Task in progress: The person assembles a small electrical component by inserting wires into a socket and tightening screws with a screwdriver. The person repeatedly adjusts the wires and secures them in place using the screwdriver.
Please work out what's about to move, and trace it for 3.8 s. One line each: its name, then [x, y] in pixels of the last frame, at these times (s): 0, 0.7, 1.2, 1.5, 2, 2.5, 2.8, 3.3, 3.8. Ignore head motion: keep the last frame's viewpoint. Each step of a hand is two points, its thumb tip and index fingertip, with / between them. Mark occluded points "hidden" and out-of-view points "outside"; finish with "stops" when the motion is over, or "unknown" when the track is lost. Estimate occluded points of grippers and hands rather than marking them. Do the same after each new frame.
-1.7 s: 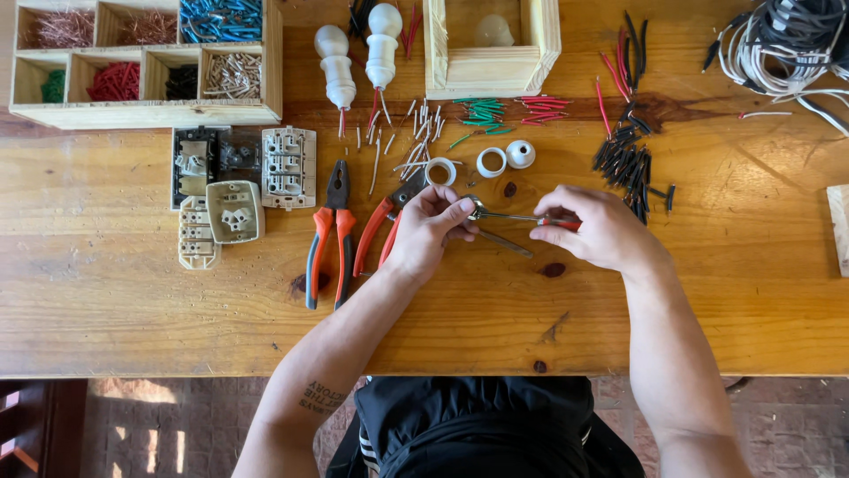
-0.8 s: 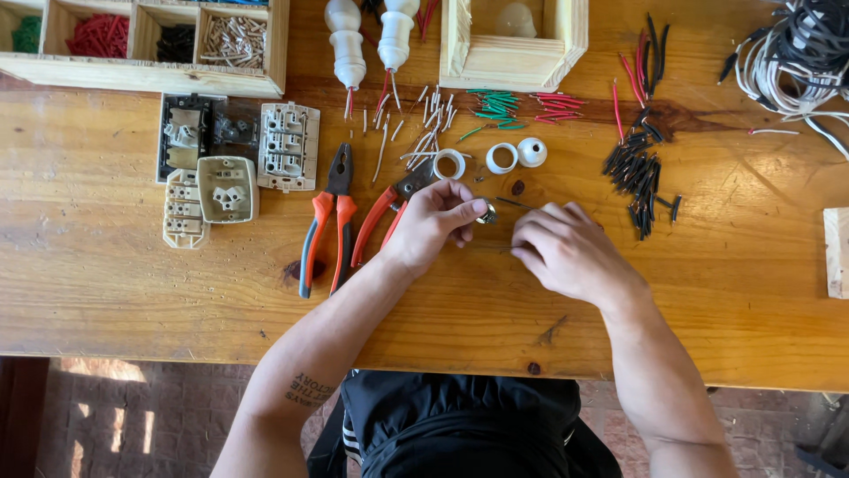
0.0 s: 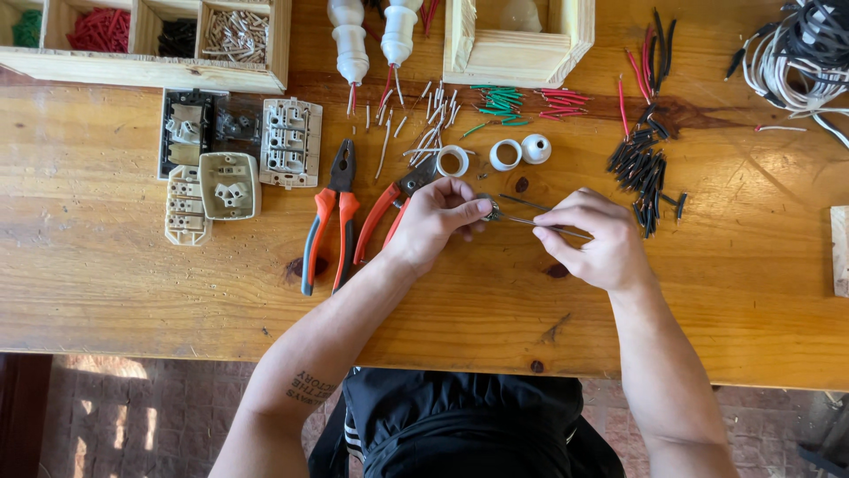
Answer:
small metal lamp socket: [488, 211] [490, 202] [490, 205] [489, 206] [487, 206] [479, 195] [475, 199] [482, 216] [478, 225]
red-handled screwdriver: [523, 202] [523, 202] [523, 202] [523, 202] [523, 202] [523, 202] [523, 202] [555, 211] [564, 226]
metal tweezers: [547, 227] [544, 232] [546, 230] [548, 230] [540, 232] [547, 226] [507, 237] [512, 229] [512, 229]
left hand: [490, 205]/[475, 202] [482, 203]/[475, 184] [486, 209]/[481, 185] [489, 208]/[486, 182] [487, 209]/[483, 184] [472, 197]/[475, 172] [467, 199]/[466, 176] [480, 208]/[476, 199] [482, 218]/[472, 209]
right hand: [536, 226]/[532, 224] [525, 223]/[528, 225] [526, 220]/[527, 222] [526, 220]/[527, 220] [520, 225]/[519, 225] [523, 225]/[525, 222] [509, 238]/[506, 237] [547, 233]/[548, 207] [561, 235]/[556, 217]

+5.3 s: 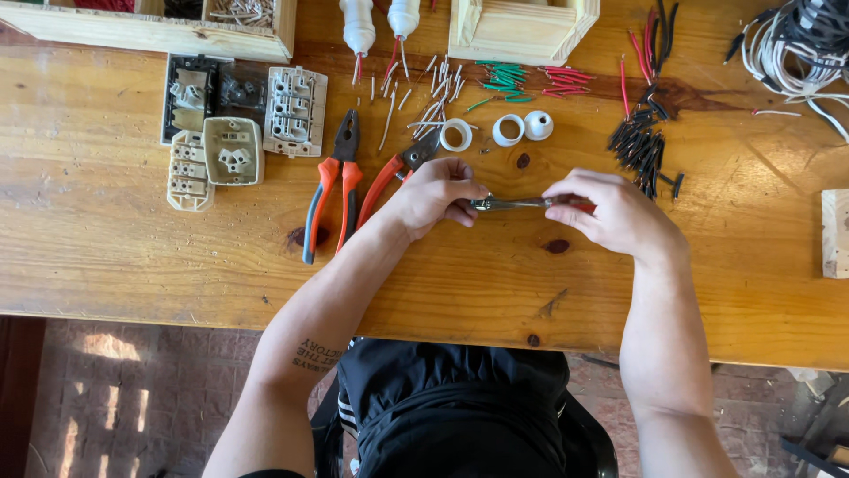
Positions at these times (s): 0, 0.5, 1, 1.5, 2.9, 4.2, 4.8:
red-handled screwdriver: [547, 202] [542, 196] [551, 194] [532, 196] [528, 198] [519, 196] [520, 198]
right hand: [547, 208]/[544, 196] [545, 196]/[548, 194] [546, 200]/[544, 200] [541, 195]/[541, 197] [533, 198]/[537, 199] [527, 195]/[526, 197] [524, 195]/[529, 198]

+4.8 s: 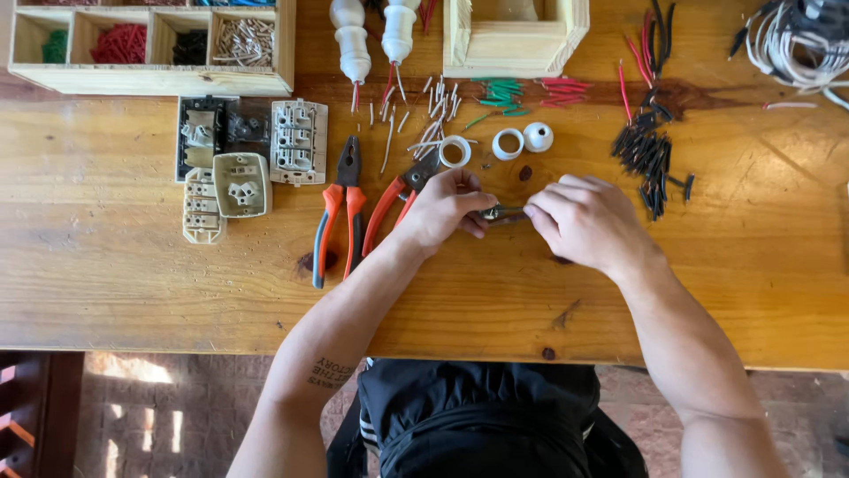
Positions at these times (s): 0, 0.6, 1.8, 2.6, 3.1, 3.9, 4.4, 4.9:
small metal lamp socket: [491, 211] [489, 210] [490, 204] [493, 195] [488, 175] [487, 186] [493, 191] [492, 191]
red-handled screwdriver: [521, 210] [534, 203] [533, 193] [603, 164] stops
left hand: [497, 197]/[483, 189] [496, 197]/[482, 189] [494, 192]/[480, 186] [490, 181]/[479, 183] [501, 190]/[478, 170] [489, 183]/[473, 180] stops
right hand: [526, 206]/[531, 208] [525, 208]/[527, 208] [524, 201]/[523, 197] [499, 204]/[505, 193] [512, 194]/[522, 176] [512, 194]/[514, 179] [500, 196]/[498, 189] [503, 195]/[499, 197]

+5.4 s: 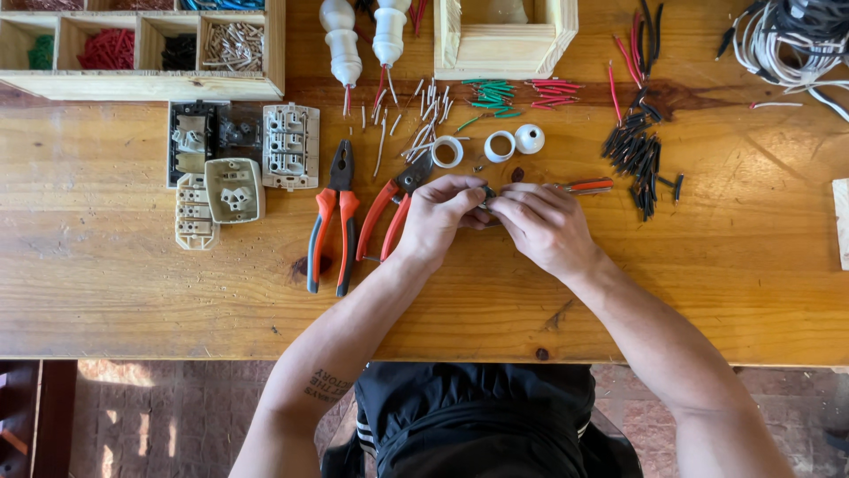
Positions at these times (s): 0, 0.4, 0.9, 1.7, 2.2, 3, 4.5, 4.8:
small metal lamp socket: [486, 198] [486, 196] [487, 198] [491, 208] [497, 214] [494, 217] [489, 202] [487, 200]
left hand: [482, 192]/[483, 184] [484, 193]/[484, 183] [485, 192]/[484, 185] [490, 204]/[488, 195] [498, 204]/[488, 191] [500, 203]/[489, 196] [487, 193]/[485, 188] [482, 190]/[482, 186]

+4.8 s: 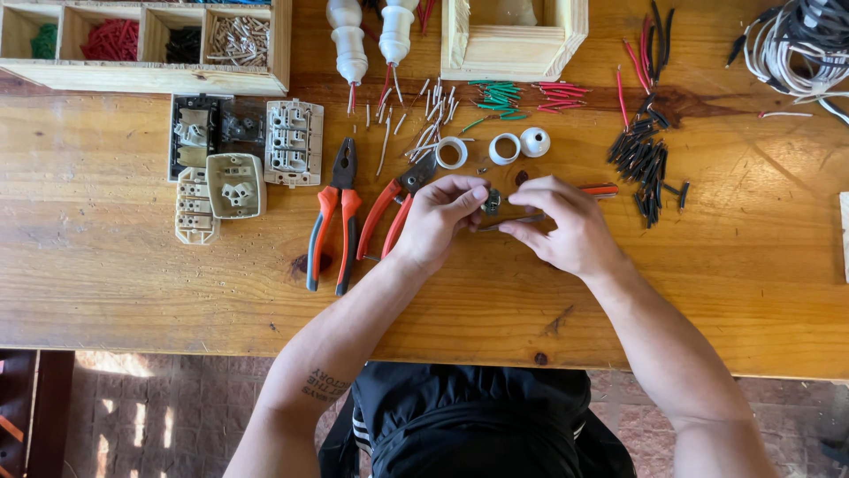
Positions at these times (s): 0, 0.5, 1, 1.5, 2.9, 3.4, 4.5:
small metal lamp socket: [490, 200] [493, 201] [490, 200] [485, 194] [472, 180] stops
metal tweezers: [515, 222] [515, 222] [515, 222] [515, 222] [516, 196] [499, 189] [499, 185]
left hand: [485, 190]/[485, 186] [489, 194]/[482, 189] [486, 190]/[480, 187] [484, 186]/[475, 181] [467, 179]/[459, 165] [472, 178]/[464, 165] [476, 179]/[466, 167]
right hand: [496, 220]/[503, 196] [502, 211]/[496, 196] [497, 206]/[490, 206] [500, 200]/[500, 210] [527, 207]/[520, 200] [511, 200]/[505, 191] [513, 200]/[502, 190]

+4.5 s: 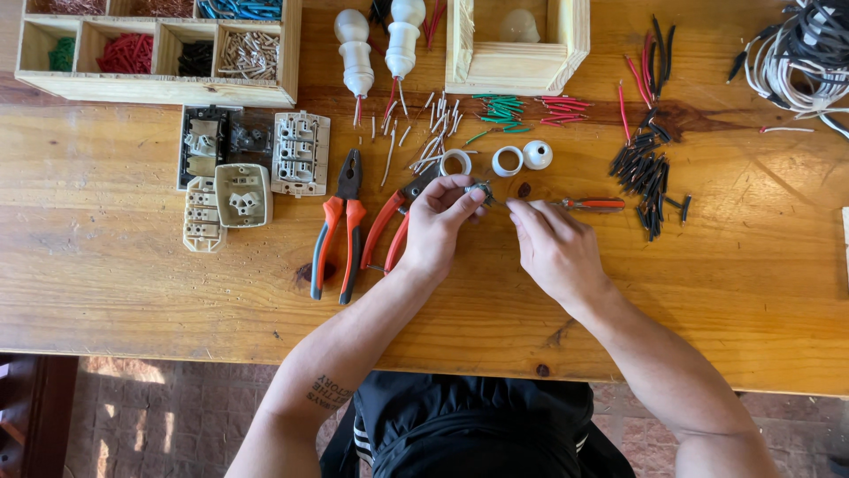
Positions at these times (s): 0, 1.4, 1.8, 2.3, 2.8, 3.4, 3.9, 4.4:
small metal lamp socket: [480, 194] [481, 197] [482, 201] [480, 201] [486, 209] [491, 222] stops
left hand: [480, 193]/[470, 181] [483, 199]/[472, 188] [491, 203]/[477, 191] [492, 202]/[476, 191] [488, 195]/[475, 190] [498, 208]/[486, 201] stops
right hand: [517, 214]/[506, 204] [512, 210]/[509, 209] [512, 213]/[511, 218] [514, 215]/[507, 218] [521, 212]/[514, 209] [524, 218]/[512, 214] [523, 220]/[513, 214] [516, 222]/[516, 223]

